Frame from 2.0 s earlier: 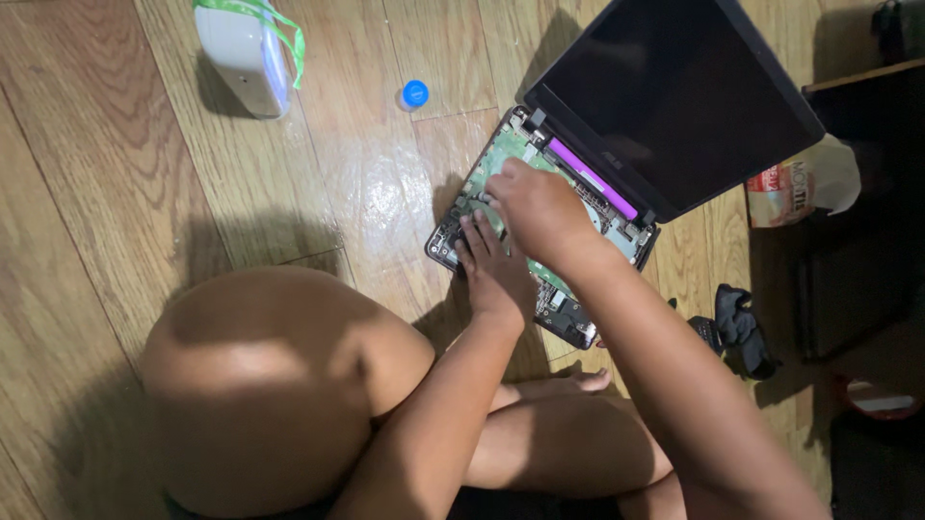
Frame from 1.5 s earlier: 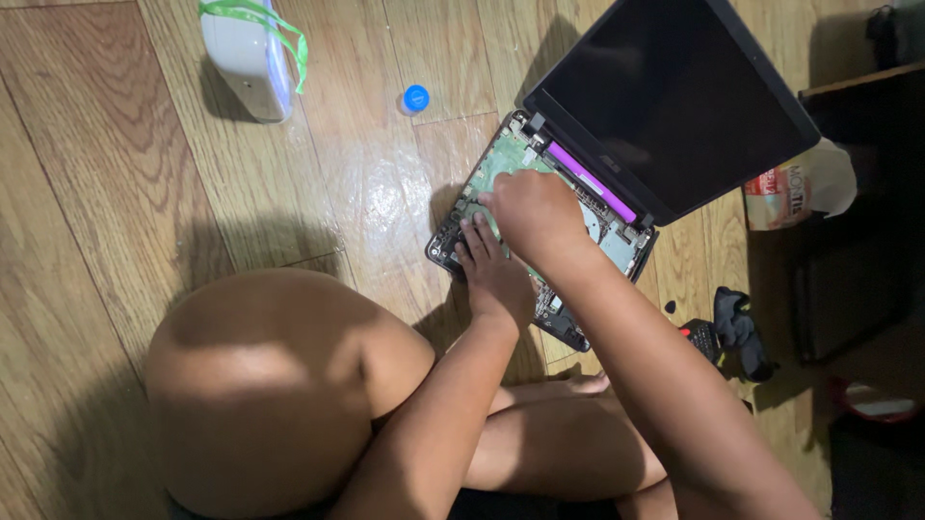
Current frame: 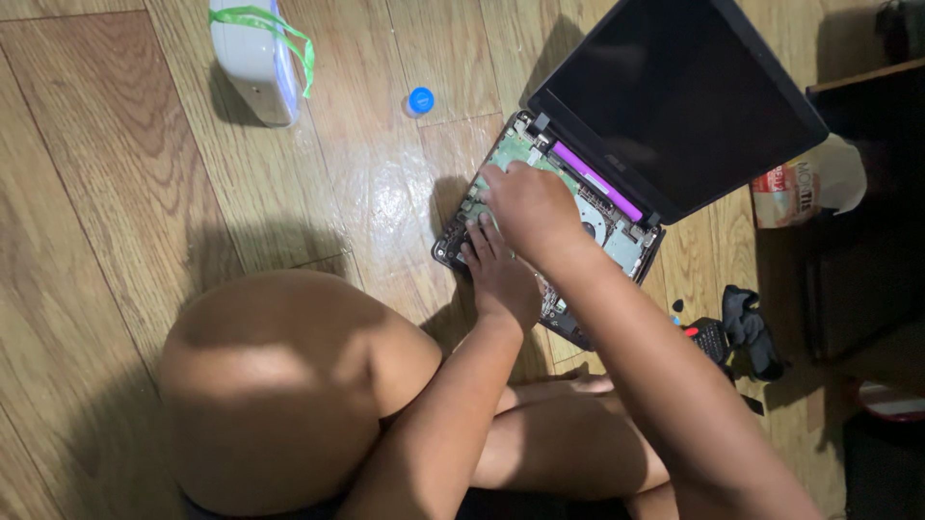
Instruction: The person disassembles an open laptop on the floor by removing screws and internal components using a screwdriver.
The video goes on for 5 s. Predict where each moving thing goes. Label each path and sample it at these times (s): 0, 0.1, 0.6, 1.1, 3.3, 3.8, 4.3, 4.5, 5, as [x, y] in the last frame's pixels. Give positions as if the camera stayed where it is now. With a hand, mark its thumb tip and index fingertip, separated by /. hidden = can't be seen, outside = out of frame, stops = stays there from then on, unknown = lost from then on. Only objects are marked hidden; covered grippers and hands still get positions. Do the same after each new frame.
silver precision screwdriver: hidden hidden hidden hidden outside [696, 272] [640, 265] [639, 268] [641, 273]
left hand: [535, 277]/[505, 247] [536, 277]/[505, 241] [534, 279]/[505, 240] [536, 283]/[513, 230] unknown
right hand: [488, 202]/[488, 185] [492, 204]/[484, 183] [495, 208]/[506, 199] [491, 213]/[503, 203] outside [717, 299]/[701, 271] [663, 303]/[655, 275] [666, 306]/[658, 277] [672, 310]/[665, 280]

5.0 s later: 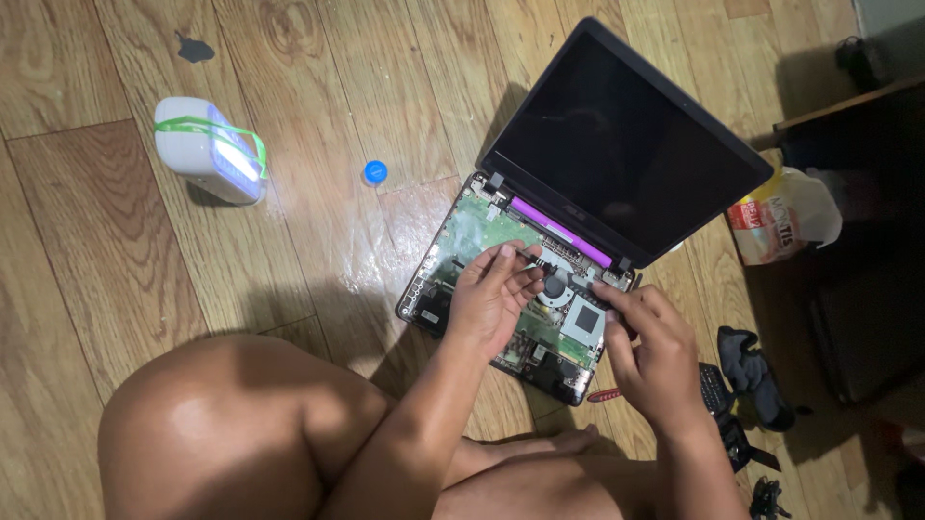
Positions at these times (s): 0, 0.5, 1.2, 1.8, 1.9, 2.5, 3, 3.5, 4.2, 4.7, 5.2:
silver precision screwdriver: [584, 285] [580, 247] [498, 182] [482, 184] [481, 184] [463, 177] [470, 173] [470, 175] [474, 183] stops
left hand: [506, 249]/[520, 245] [534, 262]/[526, 235] [504, 245]/[488, 189] [501, 242]/[477, 190] [502, 243]/[477, 190] [500, 255]/[474, 214] [488, 259]/[476, 223] [486, 261]/[478, 229] [487, 265]/[479, 230] stops
right hand: [613, 317]/[600, 288] [584, 261]/[590, 241] [499, 192]/[501, 180] [486, 194]/[484, 179] [484, 195]/[483, 179] [466, 172]/[456, 147] [471, 170]/[461, 148] [468, 171]/[460, 144] [472, 186]/[461, 143] [477, 183]/[465, 145] [468, 186]/[458, 162]

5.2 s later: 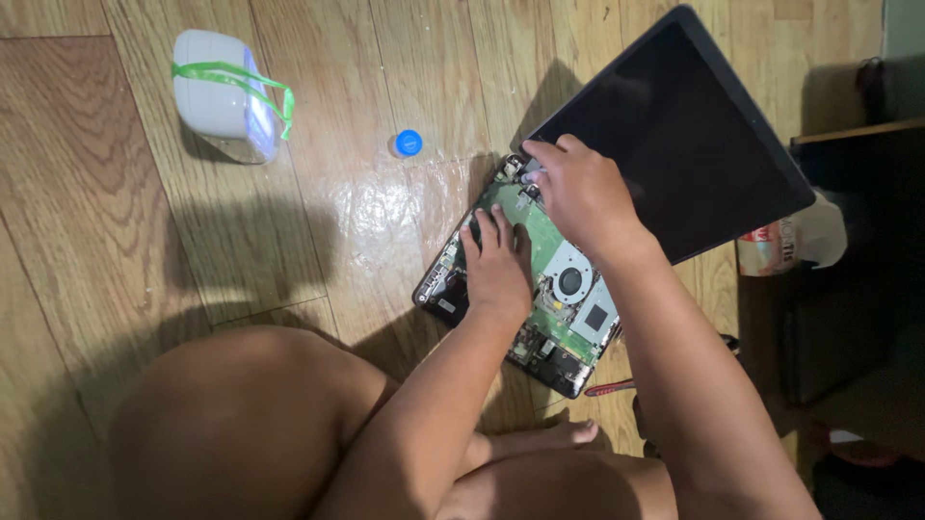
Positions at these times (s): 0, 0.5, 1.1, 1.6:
silver precision screwdriver: [536, 172] [535, 170] [583, 200] [730, 316]
left hand: [519, 264]/[516, 223] [521, 267]/[517, 223] [514, 268]/[511, 226] [527, 285]/[523, 231]
right hand: [533, 176]/[527, 146] [531, 174]/[537, 173] [581, 208]/[589, 196] [729, 326]/[733, 311]

